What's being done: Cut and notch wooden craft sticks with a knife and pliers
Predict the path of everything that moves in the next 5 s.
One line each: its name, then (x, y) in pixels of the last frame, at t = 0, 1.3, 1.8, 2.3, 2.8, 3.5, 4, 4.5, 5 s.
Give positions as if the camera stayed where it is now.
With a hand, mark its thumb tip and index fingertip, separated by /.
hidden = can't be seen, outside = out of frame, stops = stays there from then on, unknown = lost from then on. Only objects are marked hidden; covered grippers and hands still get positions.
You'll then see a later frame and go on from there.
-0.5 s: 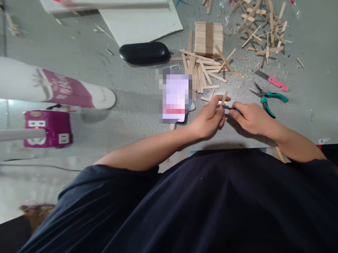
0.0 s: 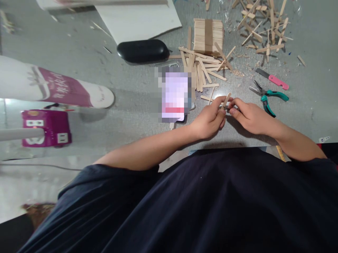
left hand: (228, 109)/(232, 102) (226, 110)/(230, 94) (226, 110)/(231, 92) (228, 114)/(229, 91) (232, 111)/(228, 121) (233, 112)/(220, 120) (238, 117)/(217, 121) (238, 120)/(217, 121) (235, 118)/(219, 122)
right hand: (228, 111)/(229, 112) (229, 110)/(228, 97) (229, 111)/(227, 100) (229, 112)/(227, 100) (230, 111)/(227, 97) (230, 113)/(225, 100) (231, 114)/(225, 101) (230, 115)/(226, 101) (230, 116)/(226, 106)

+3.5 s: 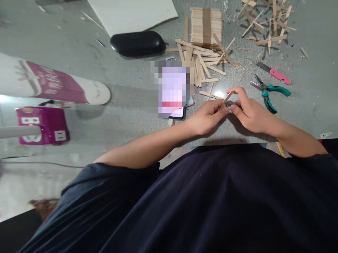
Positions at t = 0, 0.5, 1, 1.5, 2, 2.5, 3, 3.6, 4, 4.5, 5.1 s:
wooden craft stick: (226, 100) (225, 101) (226, 102) (226, 103) (225, 103) (223, 99) (226, 102) (233, 94) (222, 98) (222, 99) (235, 108)
left hand: (233, 108)/(219, 116) (239, 113)/(217, 117) (238, 116)/(217, 117) (235, 114)/(219, 118) (234, 115)/(219, 119) (239, 116)/(213, 113) (239, 123)/(216, 116) (229, 96)/(225, 106) (224, 92)/(219, 106) (222, 98)/(220, 110) (236, 114)/(225, 121)
right hand: (230, 109)/(225, 95) (231, 110)/(225, 96) (230, 111)/(225, 97) (230, 112)/(226, 101) (231, 111)/(226, 101) (234, 104)/(229, 94) (232, 107)/(227, 101) (237, 96)/(238, 98) (233, 106)/(232, 107) (233, 101)/(236, 103) (231, 104)/(234, 109)

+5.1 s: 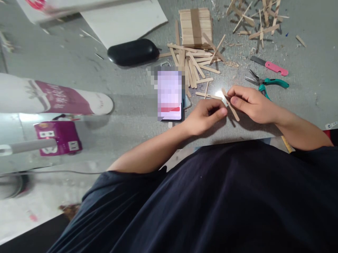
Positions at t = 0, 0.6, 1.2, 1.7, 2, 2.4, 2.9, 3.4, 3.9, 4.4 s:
wooden craft stick: (231, 105) (220, 96) (223, 97) (225, 100) stops
left hand: (231, 111)/(223, 119) (210, 85)/(209, 102) (218, 93)/(218, 104) (225, 95)/(221, 106) (223, 97)/(220, 107) (223, 98)/(220, 109) stops
right hand: (226, 101)/(231, 106) (233, 96)/(228, 99) (232, 99)/(230, 100) (229, 106)/(226, 101) (229, 106)/(227, 101) (228, 106)/(226, 101) (227, 106)/(230, 103) stops

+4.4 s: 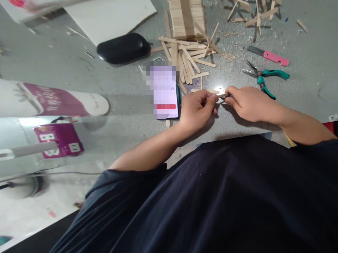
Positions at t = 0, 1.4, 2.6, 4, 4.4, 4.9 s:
right hand: (226, 99)/(228, 100) (222, 101)/(234, 103) (222, 99)/(235, 102) (224, 98)/(235, 96) stops

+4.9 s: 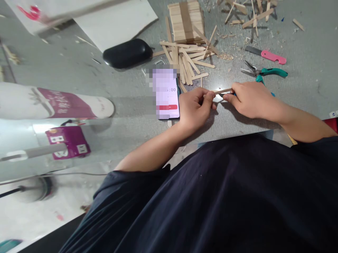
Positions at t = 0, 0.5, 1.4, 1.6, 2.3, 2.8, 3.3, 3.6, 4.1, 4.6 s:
wooden craft stick: (221, 91) (221, 90) (220, 90) (222, 91) (208, 91) (211, 87) (215, 89) (216, 90) (218, 92) (219, 94)
blue and black craft knife: (231, 94) (231, 94) (232, 92) (239, 94) (237, 96) hidden hidden hidden hidden hidden
left hand: (215, 90)/(213, 100) (215, 91)/(213, 102) (216, 88)/(212, 99) (216, 87)/(212, 99) (223, 97)/(221, 99) (226, 94)/(221, 100) (228, 99)/(220, 92) (226, 99)/(221, 92) (227, 101)/(222, 93) (224, 103)/(223, 96)
right hand: (222, 96)/(233, 96) (223, 96)/(231, 94) (224, 95)/(233, 95) (222, 98)/(238, 102) (221, 101)/(231, 106) (220, 86)/(234, 95) (216, 91)/(231, 99) (219, 95)/(231, 102) (221, 99)/(226, 105) (221, 100)/(226, 106)

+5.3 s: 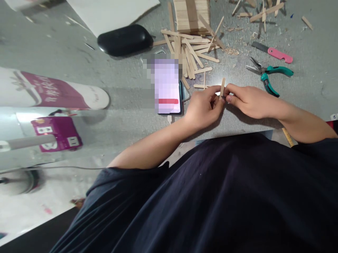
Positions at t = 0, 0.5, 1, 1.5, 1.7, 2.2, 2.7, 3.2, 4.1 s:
wooden craft stick: (222, 91) (222, 91) (222, 92) (222, 92) (222, 91) (227, 96) (223, 98) stops
left hand: (222, 100)/(225, 96) (222, 101)/(225, 100) (222, 101)/(224, 102) (223, 101)/(224, 103) (225, 99)/(225, 103) (224, 100)/(223, 88) (216, 89)/(212, 82) (218, 89)/(213, 84) (219, 90)/(215, 87)
right hand: (224, 99)/(224, 101) (224, 100)/(222, 101) (224, 101)/(220, 98) (225, 100)/(220, 99) (225, 99)/(221, 99) (234, 84)/(233, 86) (226, 101)/(233, 108) (226, 100)/(233, 108) (221, 100)/(237, 110)

